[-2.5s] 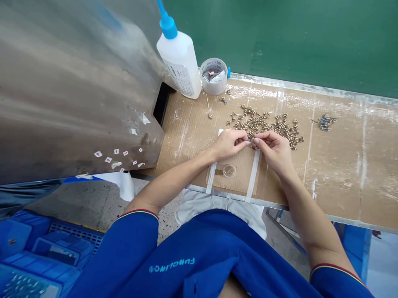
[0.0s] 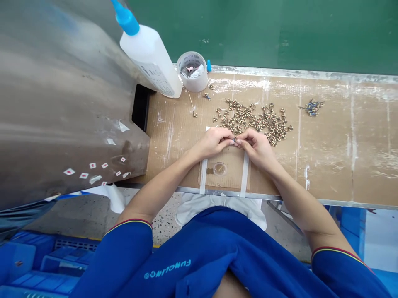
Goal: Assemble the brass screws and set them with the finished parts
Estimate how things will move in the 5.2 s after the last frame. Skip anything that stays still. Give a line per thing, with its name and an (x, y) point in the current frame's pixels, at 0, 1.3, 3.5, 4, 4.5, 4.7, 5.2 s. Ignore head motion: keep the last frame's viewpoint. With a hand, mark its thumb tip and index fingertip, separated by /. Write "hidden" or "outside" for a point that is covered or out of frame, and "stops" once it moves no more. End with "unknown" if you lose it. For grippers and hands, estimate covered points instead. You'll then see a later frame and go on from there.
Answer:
right hand: (233, 141)/(237, 143) (234, 138)/(237, 140) (322, 111)/(329, 112) (325, 113)/(328, 114) (328, 116)/(332, 116) (326, 117)/(330, 117) (325, 114)/(330, 113)

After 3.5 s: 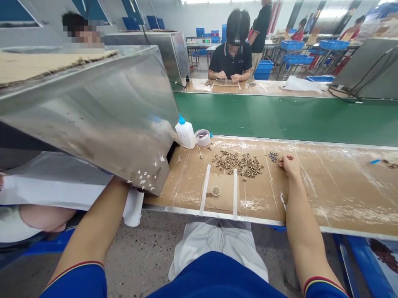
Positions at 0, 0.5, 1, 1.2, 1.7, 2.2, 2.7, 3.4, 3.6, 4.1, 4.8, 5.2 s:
thin wooden toothpick: (216, 192) (216, 192) (216, 192) (216, 192) (216, 192) (216, 192) (217, 191) (217, 188) (225, 177) (230, 169) stops
right hand: (279, 157)/(282, 157) (282, 158)/(282, 158) (283, 160)/(282, 159) (283, 160)/(281, 159) (282, 159)/(281, 157) (217, 181)/(219, 181) (216, 189)/(216, 192) (215, 184)/(217, 189) (225, 170)/(225, 176) (231, 163)/(232, 167) (229, 166)/(231, 169) (229, 166)/(229, 170)

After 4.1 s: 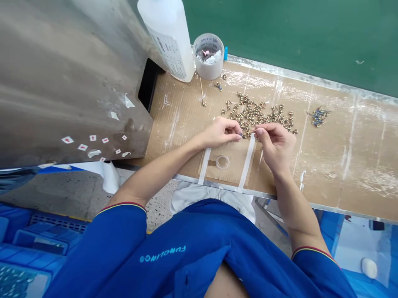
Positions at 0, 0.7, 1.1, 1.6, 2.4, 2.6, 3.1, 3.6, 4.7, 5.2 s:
right hand: (257, 127)/(254, 129) (251, 130)/(249, 133) (250, 132)/(248, 136) stops

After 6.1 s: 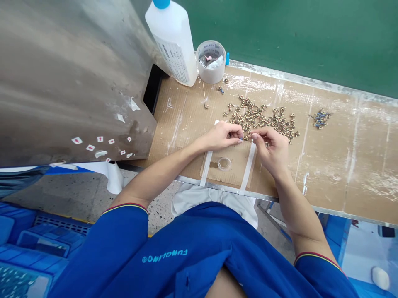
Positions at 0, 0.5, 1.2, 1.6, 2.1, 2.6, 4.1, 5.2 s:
thin wooden toothpick: (248, 138) (248, 138) (254, 138) (227, 165) (223, 164) stops
small blue-grey ornament: (243, 140) (242, 139) (242, 139) (242, 138) (241, 134) (241, 134) (244, 130) (242, 135)
small brass screw: hidden hidden hidden hidden hidden (244, 138) (250, 126) (245, 134)
left hand: (240, 142)/(240, 143) (242, 143)/(241, 142) (243, 143)/(240, 141) (240, 141)/(240, 140) (242, 138)/(239, 136) (243, 138)/(238, 136) (245, 133)/(240, 131) (241, 137)/(236, 139)
right hand: (251, 133)/(248, 137) (252, 133)/(249, 136) (260, 133)/(255, 136) (229, 165)/(227, 168) (258, 130)/(255, 132) (245, 138)/(243, 140) (248, 126)/(248, 125) (242, 134)/(245, 136)

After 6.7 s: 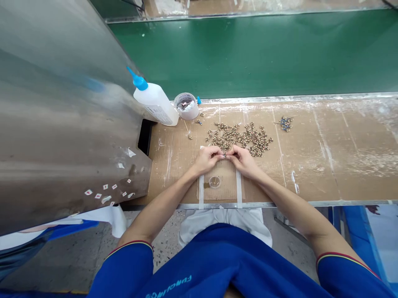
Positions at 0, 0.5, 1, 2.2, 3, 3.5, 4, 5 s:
small blue-grey ornament: (224, 155) (223, 155) (290, 125) hidden hidden hidden hidden hidden
small brass screw: (225, 155) (225, 155) (291, 126) hidden hidden hidden hidden hidden
left hand: (224, 156)/(221, 160) (223, 157)/(220, 161) (191, 138)/(191, 145) unknown
right hand: (226, 156)/(228, 159) (224, 156)/(225, 159) (290, 121)/(288, 125) (291, 129)/(295, 129) (292, 130)/(294, 129) (289, 125)/(288, 127) (288, 129)/(288, 129) (295, 120)/(295, 119)

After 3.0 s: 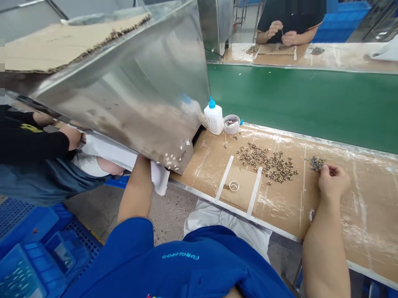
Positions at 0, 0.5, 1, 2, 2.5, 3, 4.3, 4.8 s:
thin wooden toothpick: (234, 186) (234, 186) (234, 186) (234, 186) (234, 186) (236, 185) (256, 164) (254, 165)
small blue-grey ornament: hidden hidden hidden (247, 158) (247, 159) (247, 158) (250, 166) (250, 167)
right hand: (322, 168)/(324, 168) (320, 163)/(319, 165) (319, 167)/(318, 166) (325, 160)/(324, 157) (238, 184)/(238, 181) (234, 183)/(233, 185) (260, 159)/(261, 162) (256, 161)/(257, 163)

